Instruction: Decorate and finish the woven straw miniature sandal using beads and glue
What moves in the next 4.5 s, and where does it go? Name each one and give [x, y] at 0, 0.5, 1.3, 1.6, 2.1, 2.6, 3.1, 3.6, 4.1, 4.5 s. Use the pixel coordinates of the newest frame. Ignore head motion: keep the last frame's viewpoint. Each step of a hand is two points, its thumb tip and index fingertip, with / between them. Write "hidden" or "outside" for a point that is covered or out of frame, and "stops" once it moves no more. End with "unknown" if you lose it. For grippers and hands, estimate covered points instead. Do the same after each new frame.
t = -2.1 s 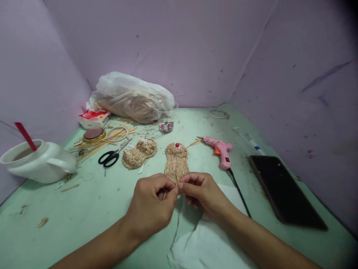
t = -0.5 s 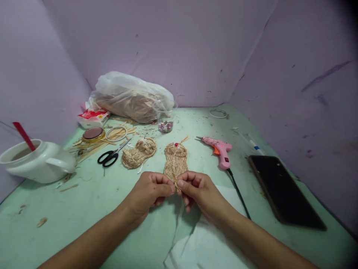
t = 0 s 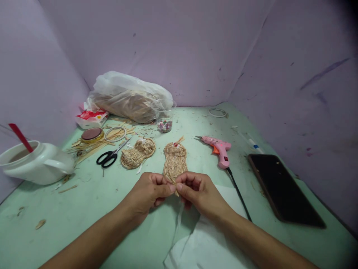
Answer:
braided straw strand: [175, 184] [175, 183] [178, 179] [178, 181] [178, 182] [180, 176] [176, 177] [176, 182] [173, 182] [177, 188]
left hand: [178, 186]/[170, 192] [175, 186]/[174, 191] [176, 187]/[177, 193] [173, 187]/[174, 194] [173, 190]/[175, 197] [173, 198]/[179, 197] [171, 198]/[183, 185] [167, 196]/[182, 193] [170, 185]/[172, 196] [176, 191]/[177, 203]
right hand: [172, 187]/[175, 188] [172, 188]/[177, 190] [172, 194]/[176, 184] [171, 193]/[179, 187] [172, 189]/[178, 190] [174, 183]/[178, 184] [173, 189]/[178, 190] [178, 194]/[185, 179] [177, 185]/[176, 180] [178, 187]/[178, 195]

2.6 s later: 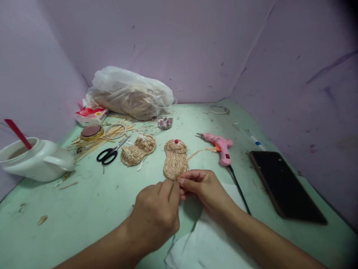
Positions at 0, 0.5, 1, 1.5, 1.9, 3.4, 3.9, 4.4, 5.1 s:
braided straw strand: [181, 173] [177, 174] [177, 179] [174, 179] [178, 185] hidden hidden [157, 166] [166, 182]
thin white tape roll: [115, 131] [115, 131] [115, 131] [115, 131] [115, 131] [108, 131] [98, 109] [210, 139] [177, 180]
left hand: [174, 195]/[179, 194] [172, 195]/[184, 182] [168, 193]/[183, 190] [171, 182]/[173, 193] [177, 188]/[178, 200] unknown
right hand: [175, 180]/[178, 181] [174, 186]/[179, 187] [179, 191]/[187, 176] [178, 182]/[177, 177] [179, 184]/[179, 192] [118, 131]/[117, 133] [104, 110]/[105, 113] [229, 136]/[216, 138] [190, 181]/[179, 168]

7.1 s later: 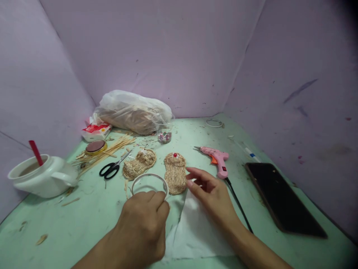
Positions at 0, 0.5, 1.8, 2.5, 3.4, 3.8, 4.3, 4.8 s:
braided straw strand: [126, 187] [130, 185] [138, 185] [160, 195] [169, 194] [173, 203] [171, 189] [168, 198]
thin white tape roll: [150, 188] [153, 188] [156, 191] hidden [153, 178] stops
small piece of white tape: hidden hidden hidden [185, 181] [182, 191] [176, 197] [178, 181] [174, 182]
left hand: [159, 217]/[166, 219] [164, 219]/[171, 217] [168, 224]/[174, 221] [155, 192]/[160, 196] [170, 194]/[169, 198] [174, 207]/[172, 210] [170, 190]/[170, 188] [169, 192]/[170, 191]
right hand: [184, 185]/[181, 176] [175, 205]/[175, 206] [179, 208]/[179, 212] [189, 183]/[185, 177] [176, 198]/[181, 192] [175, 207]/[177, 198] [171, 197]/[180, 184] [168, 193]/[174, 184]

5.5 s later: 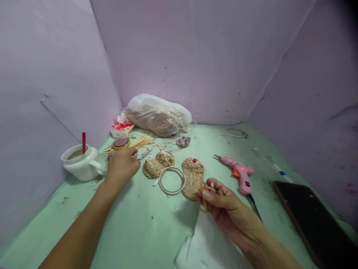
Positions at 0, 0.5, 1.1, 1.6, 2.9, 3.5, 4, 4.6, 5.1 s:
braided straw strand: [204, 202] [213, 195] [212, 191] [205, 201] [208, 201] [194, 205] [189, 210] [196, 196] [193, 207]
black-handled scissors: [139, 158] [133, 147] [186, 197] [195, 205] [131, 160] [130, 167] stops
small piece of white tape: [212, 187] [220, 182] [222, 181] [215, 189] [216, 185] [196, 194] [187, 188] [190, 197] [193, 205]
left hand: [138, 158]/[141, 155] [132, 156]/[133, 145] [189, 207]/[193, 195] [190, 219]/[204, 206] [127, 164]/[125, 169] [191, 189]/[190, 192] [191, 190]/[187, 192] [187, 198]/[187, 205] [191, 203]/[202, 189]
right hand: [204, 193]/[210, 186] [215, 188]/[219, 182] [215, 183]/[221, 180] [204, 191]/[213, 190] [206, 189]/[215, 186] [196, 218]/[197, 192] [189, 218]/[189, 190] [195, 201]/[202, 181] [190, 207]/[203, 189]

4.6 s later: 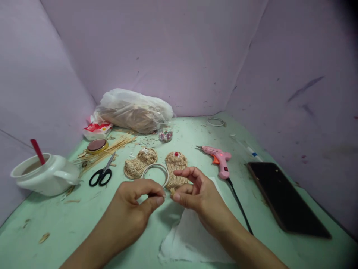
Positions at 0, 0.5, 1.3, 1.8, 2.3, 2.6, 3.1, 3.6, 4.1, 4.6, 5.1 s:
braided straw strand: [172, 192] [170, 204] [168, 199] [172, 201] [172, 196] [170, 199] [170, 197] [169, 196] [166, 200] [169, 193] [172, 193]
small piece of white tape: [167, 194] [170, 202] [168, 197] [171, 200] [170, 194] [169, 192] [171, 190] [170, 189] [169, 202] [169, 193] [171, 191]
left hand: [163, 196]/[164, 203] [168, 200]/[179, 183] [164, 196]/[165, 206] [165, 199]/[162, 197] [171, 193]/[167, 208] [168, 195]/[170, 205] [166, 194]/[170, 204] [168, 192]/[169, 201] [169, 196]/[165, 206] [169, 191]/[165, 200] [172, 192]/[165, 206]
right hand: [170, 198]/[180, 176] [167, 205]/[180, 184] [167, 202]/[167, 201] [171, 203]/[176, 208] [180, 199]/[171, 199] [176, 203]/[172, 205] [170, 198]/[172, 192] [169, 195]/[172, 193] [175, 199]/[166, 204] [171, 196]/[166, 197] [176, 195]/[172, 199]

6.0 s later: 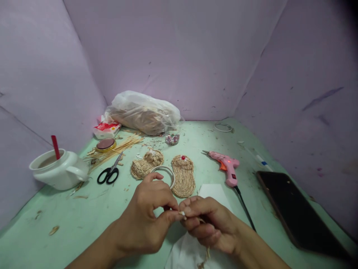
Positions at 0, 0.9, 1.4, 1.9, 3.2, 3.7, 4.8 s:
braided straw strand: [196, 223] [180, 202] [178, 202] [175, 193] [166, 180] [167, 180] [160, 226]
white paper sheet: [204, 250] [204, 250] [204, 250] [204, 250] [204, 250] [204, 250] [212, 217]
small piece of white tape: [182, 214] [178, 199] hidden hidden hidden hidden hidden
left hand: [176, 210]/[176, 219] [182, 202]/[172, 204] [175, 198]/[170, 212] [167, 184]/[166, 202] [143, 164]/[134, 180] [145, 162]/[141, 176] [171, 193]/[166, 198]
right hand: [187, 213]/[190, 213] [179, 202]/[177, 211] [177, 203]/[176, 220] [177, 193]/[173, 203] [185, 189]/[180, 187] [186, 185]/[181, 194] [221, 211]/[207, 208]

